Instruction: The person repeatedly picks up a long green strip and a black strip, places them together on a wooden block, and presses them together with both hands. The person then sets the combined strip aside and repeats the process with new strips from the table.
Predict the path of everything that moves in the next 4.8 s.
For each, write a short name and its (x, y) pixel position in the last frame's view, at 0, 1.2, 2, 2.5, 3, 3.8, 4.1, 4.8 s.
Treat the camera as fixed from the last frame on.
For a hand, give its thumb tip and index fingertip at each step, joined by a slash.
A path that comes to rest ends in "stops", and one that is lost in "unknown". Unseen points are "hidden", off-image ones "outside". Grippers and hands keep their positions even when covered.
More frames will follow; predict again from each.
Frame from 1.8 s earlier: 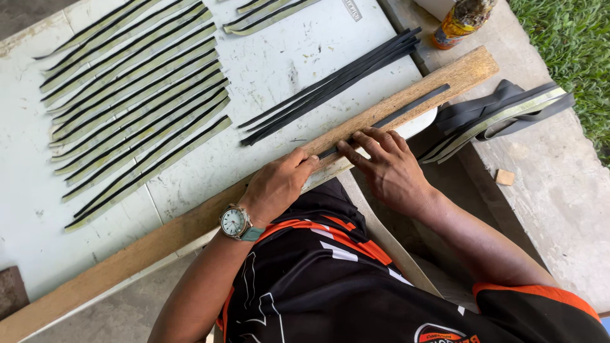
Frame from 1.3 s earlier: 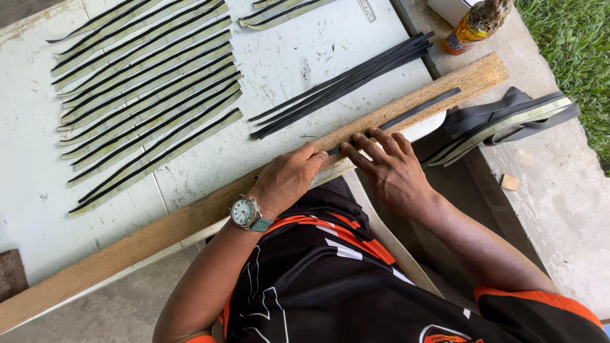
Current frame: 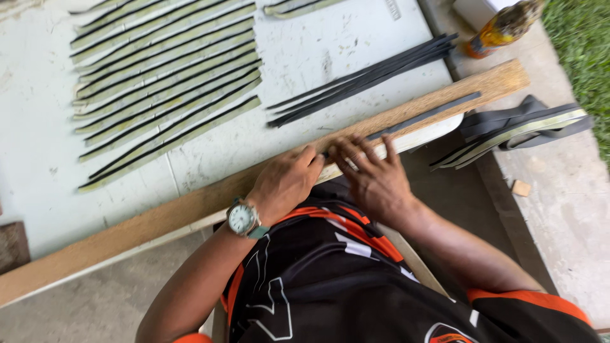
black folded strip: (374, 136) (383, 132) (389, 129) (390, 128) (394, 127) (389, 122) (388, 127) (388, 129)
left hand: (314, 167)/(315, 158) (299, 171)/(310, 162) (286, 180)/(295, 170) (286, 179)/(293, 169) (265, 178)/(290, 170) (293, 204)/(283, 163) (290, 208)/(284, 169) (295, 209)/(287, 170)
right hand: (346, 178)/(328, 149) (349, 175)/(323, 149) (331, 184)/(311, 158) (325, 184)/(302, 160) (322, 184)/(298, 162) (309, 197)/(297, 162) (364, 167)/(357, 134) (488, 118)/(484, 86)

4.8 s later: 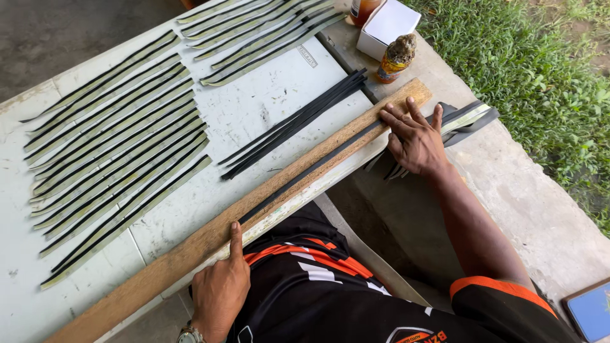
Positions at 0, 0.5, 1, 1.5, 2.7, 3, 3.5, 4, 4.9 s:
black folded strip: (315, 166) (309, 171) (312, 161) (321, 157) (285, 118) (286, 118) hidden hidden hidden
green and black strip: (276, 53) (276, 53) (276, 53) (276, 53) (276, 53) (276, 53) (281, 50) (285, 56) (267, 189)
left hand: (246, 261)/(231, 225) (307, 204)/(295, 168) (272, 226)/(257, 192) (247, 240)/(231, 211) (217, 168)/(221, 171) (223, 165)/(223, 161) (229, 186)/(223, 176) (230, 177)/(219, 159) (203, 231)/(210, 229)
right hand: (394, 138)/(382, 113) (319, 195)/(306, 166) (350, 172)/(337, 143) (401, 129)/(393, 105) (367, 75)/(365, 79) (333, 73)/(322, 75) (245, 77)/(238, 75) (246, 72)/(235, 65) (330, 147)/(330, 143)

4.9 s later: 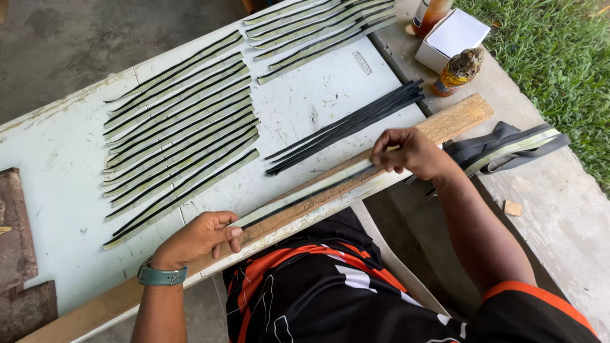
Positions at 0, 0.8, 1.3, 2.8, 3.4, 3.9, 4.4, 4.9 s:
green and black strip: (305, 193) (306, 194) (290, 204) (297, 202) (291, 204) (290, 205) (295, 200) (294, 200)
left hand: (241, 227)/(247, 226) (275, 197)/(269, 190) (368, 167)/(366, 154) (348, 175)/(355, 166) (344, 177)/(345, 171) (329, 185)/(335, 175) (317, 193)/(320, 185) (310, 196)/(314, 188)
right hand: (374, 157)/(373, 153) (386, 148)/(382, 135) (385, 156)/(379, 150) (399, 182)/(374, 153) (386, 180)/(362, 158) (375, 186)/(351, 164) (361, 193)/(340, 171) (359, 196)/(328, 179)

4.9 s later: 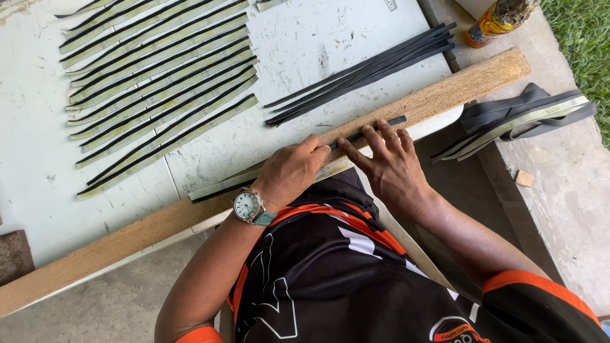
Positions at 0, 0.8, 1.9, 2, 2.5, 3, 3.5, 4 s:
green and black strip: (298, 160) (302, 159) (307, 159) (309, 159) (306, 158) (307, 154) (394, 117) (399, 114)
left hand: (317, 157)/(322, 148) (300, 165)/(308, 156) (283, 172)/(291, 165) (285, 172)/(289, 167) (280, 174)/(287, 162) (289, 165)/(293, 157) (379, 126)/(383, 122) (363, 135)/(369, 124)
right hand: (370, 163)/(339, 140) (351, 172)/(325, 147) (330, 180)/(303, 155) (324, 182)/(302, 155) (402, 132)/(401, 118) (419, 126)/(412, 118) (447, 125)/(434, 94) (410, 138)/(391, 112)

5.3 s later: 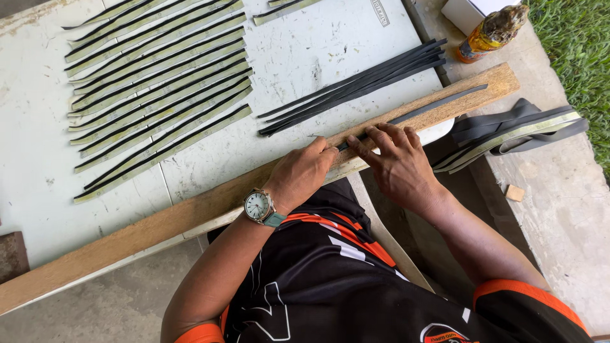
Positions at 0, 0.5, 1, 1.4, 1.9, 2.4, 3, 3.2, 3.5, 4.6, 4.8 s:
left hand: (328, 159)/(331, 151) (324, 161)/(323, 159) (309, 169)/(316, 161) (312, 169)/(309, 172) (295, 178)/(305, 170) (296, 177)/(299, 173) (283, 183)/(287, 178) (284, 183)/(285, 179) (283, 188)/(280, 185) (291, 209)/(287, 173) (290, 209)/(288, 174)
right hand: (369, 164)/(345, 139) (359, 167)/(340, 141) (358, 173)/(330, 149) (340, 182)/(325, 155) (342, 185)/(317, 158) (332, 189)/(308, 162) (328, 190)/(297, 171) (327, 191)/(296, 170) (323, 195)/(298, 170) (415, 146)/(418, 109) (455, 119)/(460, 85)

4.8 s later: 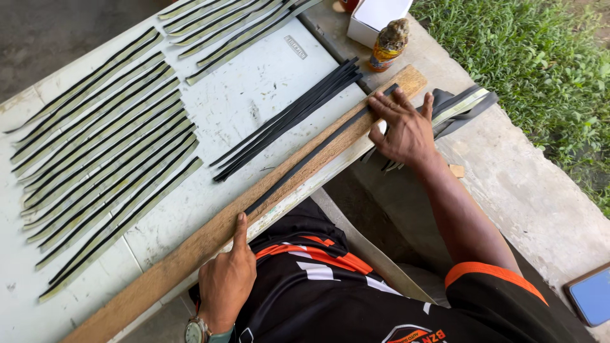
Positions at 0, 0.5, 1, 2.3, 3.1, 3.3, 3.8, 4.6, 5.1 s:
green and black strip: (316, 151) (335, 141) (334, 140) (317, 149) (308, 148) (311, 149) (315, 154) (285, 115) hidden
left hand: (249, 248)/(240, 215) (351, 164)/(343, 138) (340, 157)/(329, 134) (252, 244)/(242, 220) (253, 236)/(239, 218) (247, 230)/(238, 221) (240, 215)/(238, 213) (232, 208)/(230, 206) (239, 217)/(234, 217)
right hand: (375, 128)/(370, 98) (398, 113)/(397, 86) (397, 111)/(397, 86) (284, 227)/(268, 193) (384, 106)/(376, 84) (396, 96)/(392, 81) (393, 90)/(391, 88) (274, 70)/(254, 65) (224, 64)/(209, 65)

